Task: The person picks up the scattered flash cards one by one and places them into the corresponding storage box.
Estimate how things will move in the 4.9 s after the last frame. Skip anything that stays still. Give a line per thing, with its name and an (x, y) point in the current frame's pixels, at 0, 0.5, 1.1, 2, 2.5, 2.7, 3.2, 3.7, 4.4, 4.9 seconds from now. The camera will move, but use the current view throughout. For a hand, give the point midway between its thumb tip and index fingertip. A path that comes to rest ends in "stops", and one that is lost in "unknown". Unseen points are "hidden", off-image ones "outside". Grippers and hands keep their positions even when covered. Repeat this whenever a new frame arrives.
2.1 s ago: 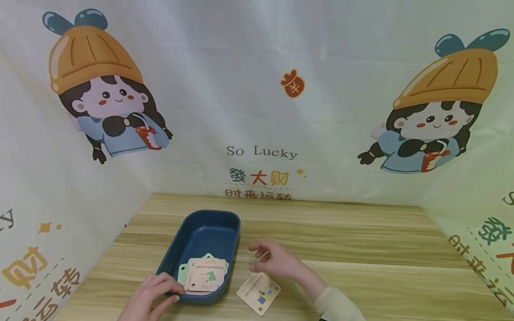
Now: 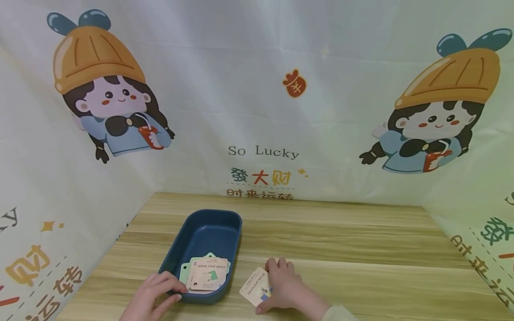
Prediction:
beige flash card with blue drawing picture: (260, 290) (262, 289) (261, 287) (263, 288) (262, 287) (263, 287) (262, 284) (263, 279) (264, 260) (266, 248)
right hand: (255, 282) (258, 280) (260, 278) (267, 271) (268, 272) (267, 272) (268, 270) (269, 266) (270, 249) (272, 241)

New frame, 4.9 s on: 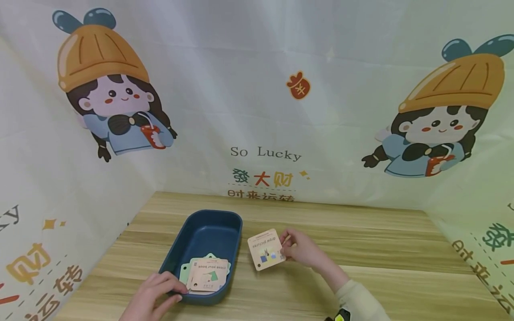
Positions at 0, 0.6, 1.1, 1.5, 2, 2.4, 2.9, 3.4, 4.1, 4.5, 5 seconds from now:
beige flash card with blue drawing picture: (267, 250) (266, 231) (264, 227) (263, 219) (258, 214) (253, 208) (245, 205) (234, 209) (221, 224) (216, 238) (212, 243)
right hand: (273, 242) (272, 225) (270, 221) (270, 215) (266, 209) (261, 204) (253, 201) (244, 204) (231, 214) (226, 224) (223, 229)

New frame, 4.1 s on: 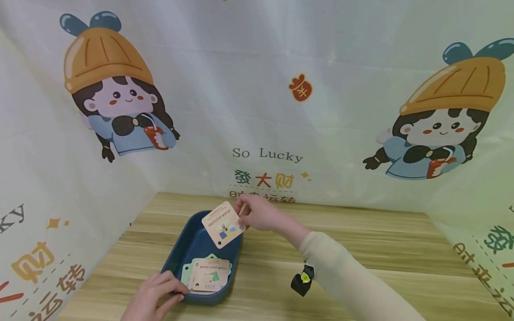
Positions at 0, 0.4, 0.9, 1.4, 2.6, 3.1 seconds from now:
beige flash card with blue drawing picture: (223, 225) (217, 238) (214, 243) (210, 250) (210, 275) (210, 275)
right hand: (233, 214) (228, 225) (225, 229) (221, 234) (222, 232) (230, 234)

